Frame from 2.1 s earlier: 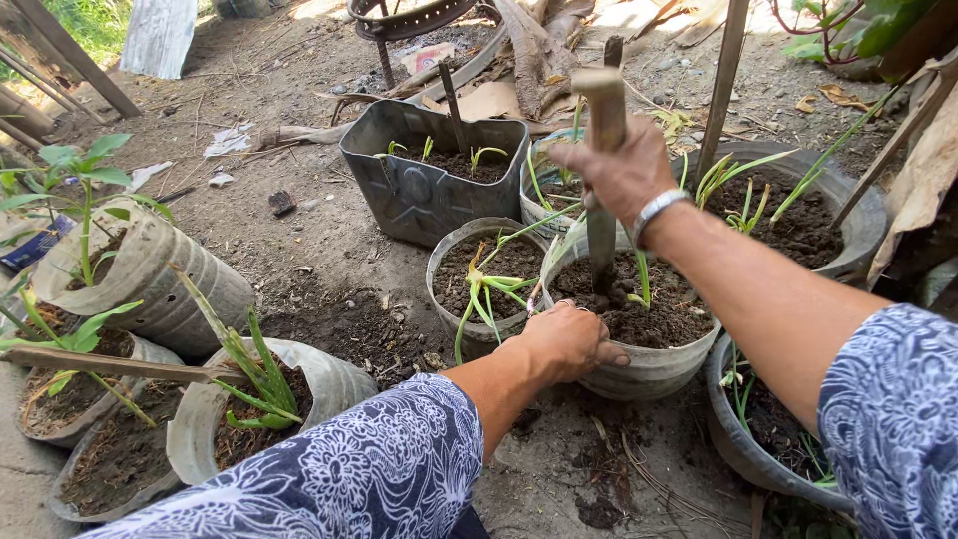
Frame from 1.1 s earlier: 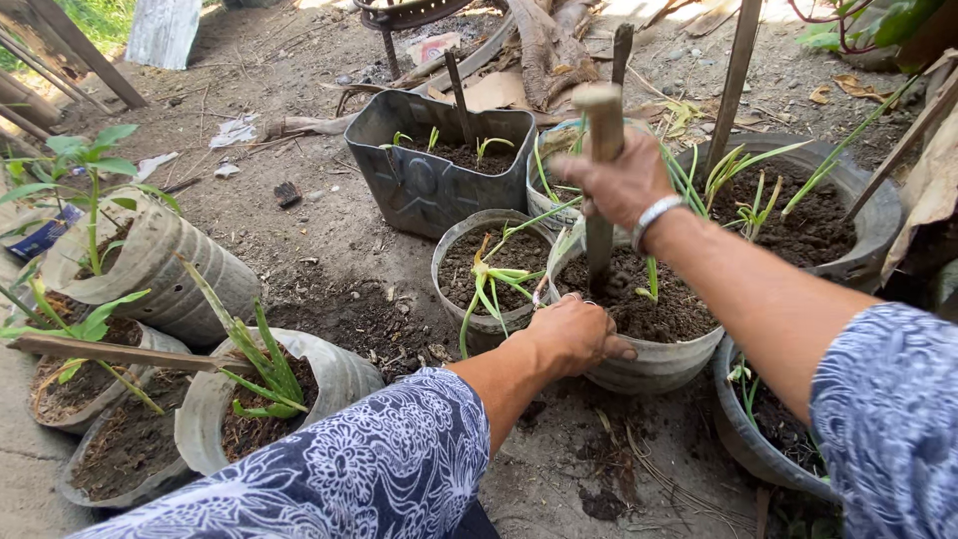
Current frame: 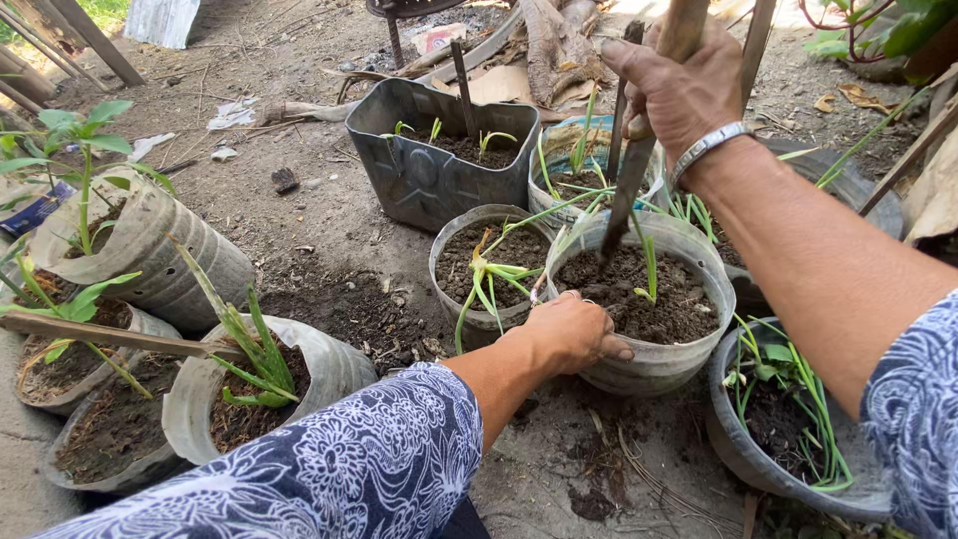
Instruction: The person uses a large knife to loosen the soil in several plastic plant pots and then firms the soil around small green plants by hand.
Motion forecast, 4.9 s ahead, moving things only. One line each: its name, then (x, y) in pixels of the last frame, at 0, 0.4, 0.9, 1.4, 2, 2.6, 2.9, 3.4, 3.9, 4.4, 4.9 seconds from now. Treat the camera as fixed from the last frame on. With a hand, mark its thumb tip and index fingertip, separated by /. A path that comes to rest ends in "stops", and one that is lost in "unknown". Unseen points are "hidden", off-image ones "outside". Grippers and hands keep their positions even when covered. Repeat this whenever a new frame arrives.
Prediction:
large knife with wooden handle: (644, 132) (636, 138) (685, 153) outside (775, 359) (737, 336) (734, 331) (767, 346) (890, 373) (918, 379) (918, 379)
right hand: (616, 60)/(638, 74) (601, 68)/(629, 85) (675, 81)/(693, 96) outside (727, 310)/(757, 326) (768, 374)/(772, 378) (749, 331)/(763, 322) (750, 340)/(787, 343) (910, 363)/outside (753, 391)/(732, 364) (769, 331)/(775, 335)

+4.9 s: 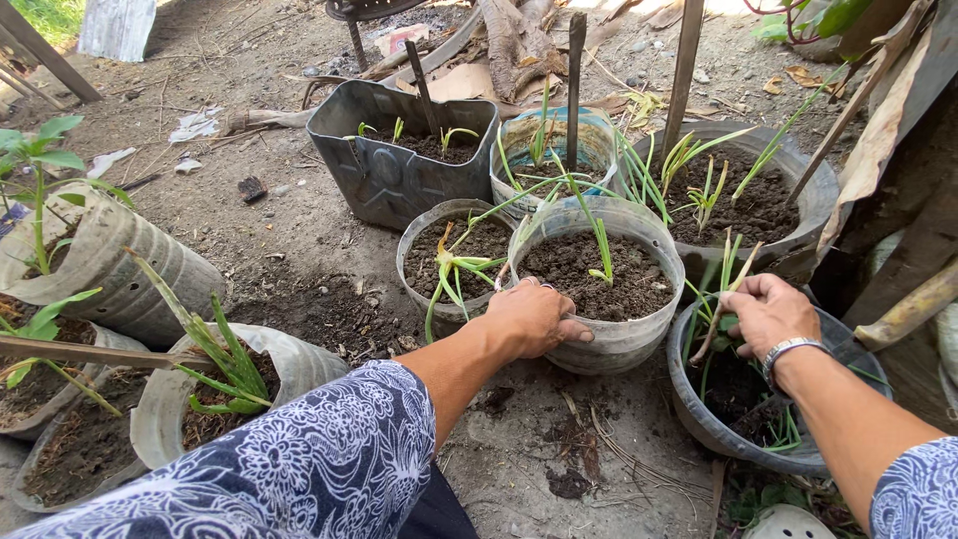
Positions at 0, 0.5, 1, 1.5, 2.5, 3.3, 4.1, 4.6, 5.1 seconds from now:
green onion seedling with yellowed tip: (726, 304) (737, 264) (662, 203) (651, 184) (647, 204) (644, 203) (646, 202) (638, 206) (613, 191)
left hand: (593, 339)/(563, 327) (591, 338)/(561, 329) (586, 274)/(573, 283) (582, 276)/(566, 285) (582, 270)/(563, 270) (579, 276)/(562, 291) (584, 274)/(569, 269) (587, 280)/(578, 273) (583, 281)/(588, 269)
right hand: (724, 297)/(730, 300) (740, 261)/(754, 247) (668, 187)/(679, 169) (655, 176)/(665, 163) (641, 207)/(657, 202) (637, 209)/(653, 203) (641, 208)/(657, 201) (638, 211)/(650, 202) (611, 192)/(619, 189)

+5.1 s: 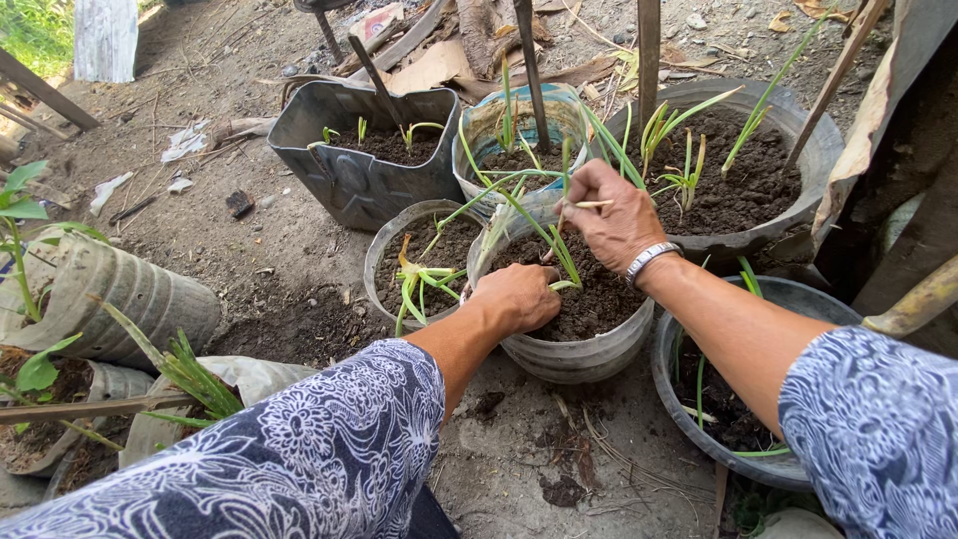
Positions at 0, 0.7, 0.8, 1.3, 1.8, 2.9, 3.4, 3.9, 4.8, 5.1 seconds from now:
green onion seedling with yellowed tip: (564, 202) (544, 242) (547, 249) (539, 250) stops
left hand: (543, 301)/(555, 282) (548, 280)/(525, 261) (552, 283)/(548, 269) (570, 285)/(562, 272) (553, 288)/(553, 288) (554, 288)/(551, 279) (537, 272)/(529, 265) (527, 305)/(531, 256) (530, 299)/(529, 256) (537, 304)/(530, 279)
right hand: (564, 203)/(573, 198) (542, 259)/(554, 244) (556, 261)/(553, 245) (602, 287)/(588, 258) (597, 287)/(587, 252) (577, 289)/(574, 249) (578, 298)/(579, 273) (613, 289)/(581, 240) (565, 272)/(544, 245) (564, 271)/(555, 256)

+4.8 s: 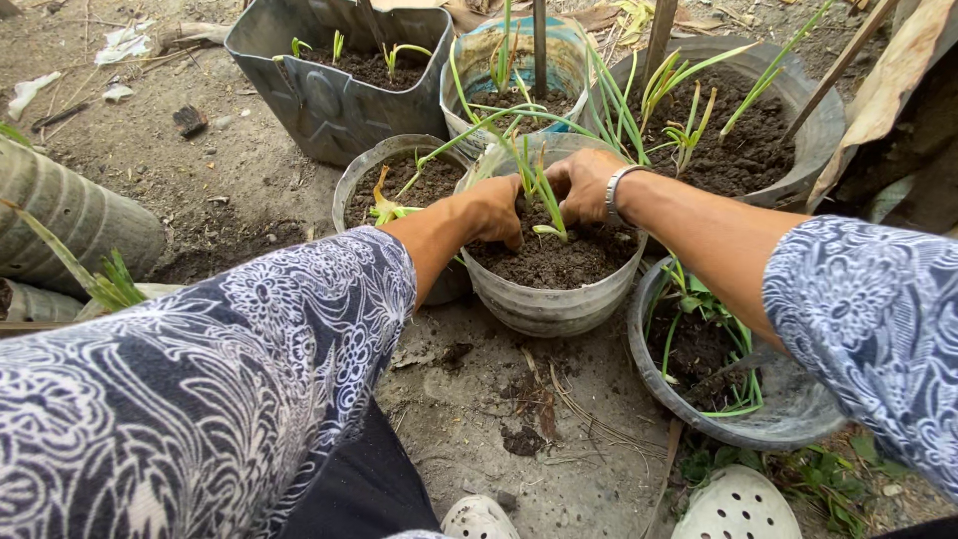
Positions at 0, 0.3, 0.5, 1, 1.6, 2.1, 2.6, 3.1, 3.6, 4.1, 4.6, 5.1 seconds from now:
left hand: (521, 249)/(522, 206) (527, 255)/(521, 230) (544, 238)/(543, 218) (549, 229)/(541, 217) (495, 266)/(481, 251) (529, 297)/(522, 248) (527, 267)/(545, 232) (504, 239)/(534, 216) (515, 224)/(536, 203) (532, 270)/(557, 239) (545, 287)/(568, 256) (542, 288)/(562, 270)
right hand: (558, 224)/(538, 196) (557, 224)/(548, 209) (565, 213)/(564, 208) (555, 224)/(553, 208) (573, 293)/(561, 249) (597, 219)/(576, 192) (601, 214)/(581, 202) (540, 301)/(525, 302) (588, 202)/(570, 183) (567, 232)/(541, 225) (576, 273)/(560, 244) (572, 273)/(556, 247)

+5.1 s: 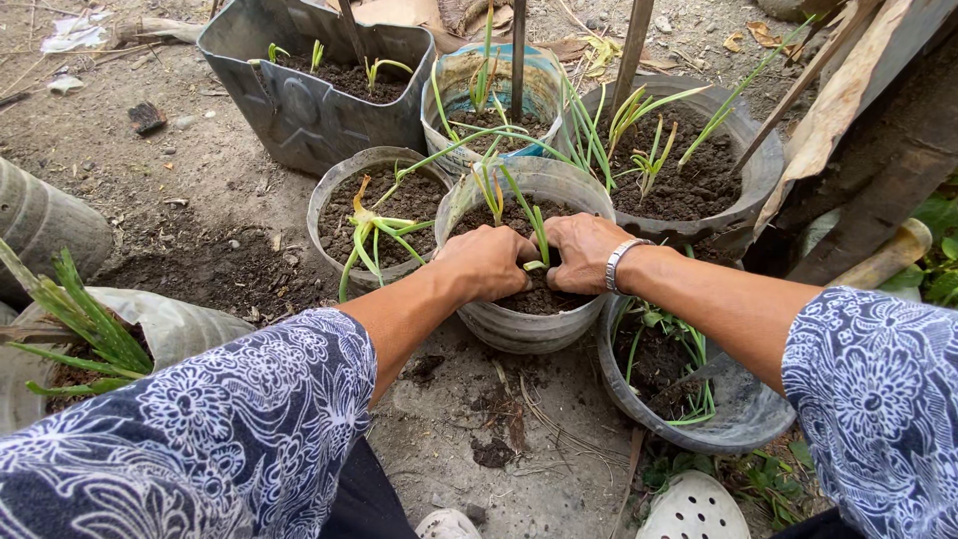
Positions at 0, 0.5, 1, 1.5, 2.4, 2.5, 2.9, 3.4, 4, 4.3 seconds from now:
left hand: (525, 287)/(542, 271) (514, 284)/(538, 272) (521, 291)/(540, 274) (527, 288)/(535, 262) (510, 267)/(519, 253) (510, 296)/(510, 252) (508, 270)/(517, 248) (526, 257)/(534, 242) (497, 243)/(511, 227) (500, 249)/(518, 230)
right hand: (551, 274)/(536, 250) (551, 280)/(540, 255) (551, 273)/(547, 248) (551, 268)/(544, 245) (559, 262)/(539, 238) (558, 264)/(544, 248) (558, 266)/(545, 242) (563, 260)/(535, 241) (568, 219)/(544, 207) (553, 236)/(533, 231)

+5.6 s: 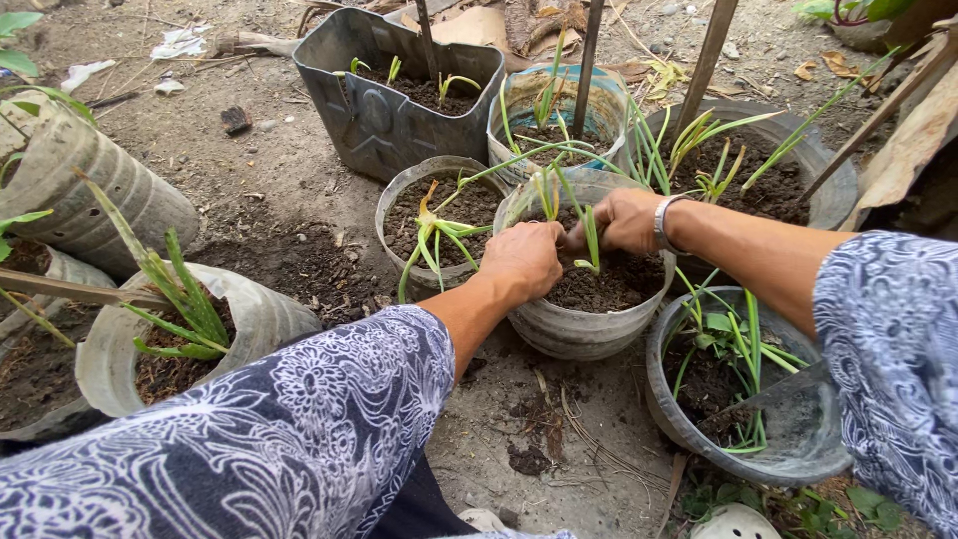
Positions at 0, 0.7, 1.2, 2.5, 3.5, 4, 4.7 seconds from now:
left hand: (549, 255)/(559, 244) (557, 283)/(587, 281) (565, 289)/(597, 282) (563, 284)/(550, 296) (554, 239)/(544, 233) (545, 244)/(556, 230) (545, 244)/(535, 231)
right hand: (592, 251)/(573, 246) (625, 260)/(598, 257) (621, 256)/(601, 259) (616, 266)/(600, 250) (575, 224)/(551, 216) (578, 235)/(559, 219) (603, 310)/(598, 265)

